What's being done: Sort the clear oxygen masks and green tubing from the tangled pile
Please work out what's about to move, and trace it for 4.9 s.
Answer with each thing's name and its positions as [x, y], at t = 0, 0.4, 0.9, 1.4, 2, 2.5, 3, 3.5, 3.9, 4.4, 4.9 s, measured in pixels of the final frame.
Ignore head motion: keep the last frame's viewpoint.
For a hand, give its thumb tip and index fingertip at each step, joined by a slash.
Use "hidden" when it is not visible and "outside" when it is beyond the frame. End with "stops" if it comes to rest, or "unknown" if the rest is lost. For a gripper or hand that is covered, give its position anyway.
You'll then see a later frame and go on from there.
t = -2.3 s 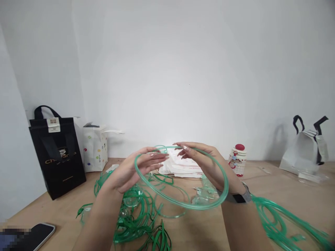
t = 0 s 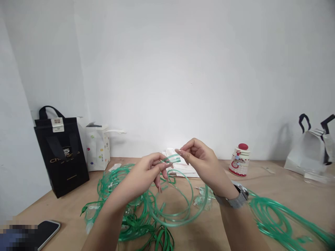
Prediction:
green oxygen tubing: [177, 192] [177, 188] [133, 158] [144, 183] [154, 184] [162, 191] [176, 193] [168, 160] [170, 157] [145, 136] [98, 129]
left hand: [171, 161]/[171, 167] [167, 154]/[169, 164] [118, 135]/[123, 140] [138, 149]/[137, 160] [151, 150]/[149, 161] [170, 162]/[171, 155] [168, 165]/[170, 171] [147, 141]/[142, 157] [151, 149]/[154, 162] [126, 137]/[128, 144] [87, 139]/[78, 145]
right hand: [178, 148]/[184, 153] [184, 139]/[178, 141] [154, 214]/[137, 201] [192, 165]/[188, 164] [195, 173]/[191, 175] [179, 147]/[180, 145] [189, 143]/[189, 162] [197, 143]/[187, 148] [190, 142]/[184, 155] [162, 174]/[155, 151] [193, 146]/[195, 153]

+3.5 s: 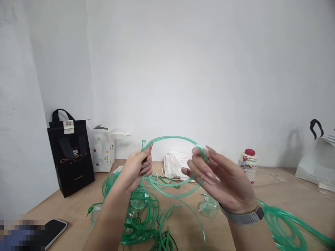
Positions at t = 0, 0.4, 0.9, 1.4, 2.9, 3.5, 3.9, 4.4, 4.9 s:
green oxygen tubing: [174, 165] [176, 162] [151, 140] [108, 133] [176, 170] [150, 150] [146, 146] [166, 167] [163, 177]
left hand: [153, 145]/[148, 160] [157, 153]/[160, 166] [133, 140]/[136, 147] [97, 141]/[89, 147] [163, 146]/[162, 165] [138, 139]/[145, 151] [131, 139]/[131, 160] [152, 147]/[154, 159] [155, 149]/[151, 162]
right hand: [203, 148]/[193, 153] [195, 147]/[189, 159] [168, 178]/[160, 154] [199, 151]/[200, 158] [166, 174]/[164, 168] [159, 193]/[165, 199] [174, 155]/[158, 166] [178, 154]/[174, 149] [173, 151]/[169, 156]

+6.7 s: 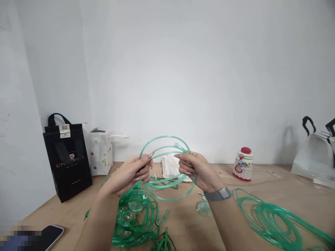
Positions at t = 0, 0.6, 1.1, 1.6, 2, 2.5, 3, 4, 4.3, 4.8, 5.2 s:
green oxygen tubing: [168, 169] [165, 169] [168, 172] [167, 191] [169, 179] [178, 172] [208, 142] [175, 166] [173, 167] [296, 187] [298, 200]
left hand: [151, 154]/[150, 167] [138, 143]/[142, 161] [146, 151]/[150, 158] [157, 152]/[153, 168] [161, 159]/[154, 176] [154, 159]/[149, 181] [172, 162]/[184, 187] [165, 158]/[165, 176] [163, 162]/[161, 174] [137, 151]/[134, 150] [139, 155]/[137, 154]
right hand: [175, 154]/[191, 162] [184, 144]/[180, 157] [182, 147]/[173, 154] [172, 154]/[167, 164] [180, 151]/[190, 164] [192, 154]/[210, 163] [224, 144]/[236, 158] [180, 150]/[186, 143] [181, 147]/[178, 154] [313, 172]/[319, 187] unknown

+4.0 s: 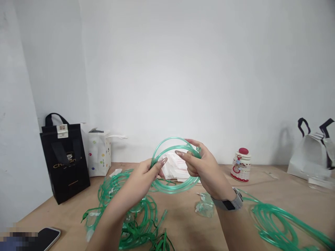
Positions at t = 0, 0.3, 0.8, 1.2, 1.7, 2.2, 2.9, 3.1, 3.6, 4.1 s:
green oxygen tubing: [175, 166] [174, 167] [292, 187] [295, 200] [303, 228] stops
green elastic strap: hidden hidden hidden hidden hidden hidden [181, 165] [188, 160] [191, 229] [191, 229]
clear oxygen mask: [134, 204] [134, 204] [134, 204] [134, 204] [134, 204] [134, 204] [134, 204] [134, 204] [134, 196] [151, 167]
left hand: [164, 159]/[164, 177] [162, 162]/[160, 175] [136, 151]/[133, 150] [138, 156]/[136, 155] [132, 152]/[130, 139] [135, 153]/[135, 141] [166, 176]/[165, 185] [147, 174]/[145, 177] [138, 187]/[136, 187] [144, 160]/[141, 169]
right hand: [179, 150]/[185, 143] [180, 147]/[177, 154] [307, 173]/[313, 187] unknown

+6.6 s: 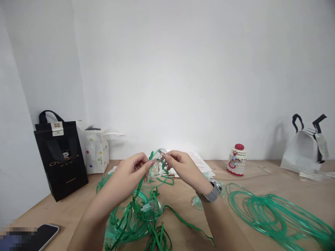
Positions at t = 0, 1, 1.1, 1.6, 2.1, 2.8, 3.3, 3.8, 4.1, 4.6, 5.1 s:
clear oxygen mask: [159, 164] [172, 163] [172, 163] [170, 164] [165, 168] [178, 157] [165, 168] [148, 157] [148, 157] [122, 156] [133, 155]
green elastic strap: [140, 184] [163, 162] [164, 162] [160, 166] [151, 184] [172, 176] [176, 189] [164, 183] [164, 181] [170, 188] [176, 205]
left hand: [153, 162]/[148, 174] [163, 161]/[153, 175] [164, 163]/[154, 176] [163, 158]/[159, 169] [160, 155]/[155, 169] [151, 154]/[143, 168] [159, 158]/[152, 174] [144, 148]/[138, 165] [148, 145]/[150, 143] [112, 138]/[114, 140] [128, 140]/[132, 141]
right hand: [162, 153]/[164, 165] [170, 145]/[167, 156] [172, 145]/[169, 155] [169, 144]/[166, 158] [162, 148]/[158, 160] [181, 141]/[175, 151] [161, 149]/[160, 161] [154, 153]/[154, 172] [157, 152]/[154, 174] [163, 147]/[163, 166] [159, 160]/[163, 168]

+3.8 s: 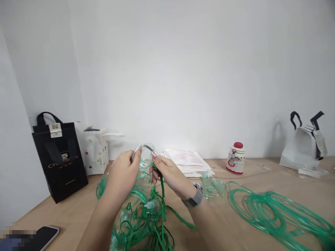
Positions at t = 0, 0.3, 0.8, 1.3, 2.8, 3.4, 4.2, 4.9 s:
clear oxygen mask: [145, 158] [145, 157] [120, 157] [131, 156] [142, 163] [144, 160] [136, 160] [144, 160]
green elastic strap: [161, 183] [160, 181] [167, 187] [173, 205] stops
left hand: [142, 149]/[136, 165] [145, 145]/[147, 143] [109, 139]/[111, 141] [126, 141]/[130, 142] [144, 150]/[146, 156] [142, 146]/[145, 147] [137, 143]/[139, 147] [139, 144]/[144, 145]
right hand: [152, 153]/[152, 172] [154, 152]/[152, 174] [161, 147]/[161, 165] [158, 160]/[161, 168] [152, 162]/[147, 160] [154, 155]/[151, 159] [152, 156]/[148, 168] [147, 160]/[148, 177]

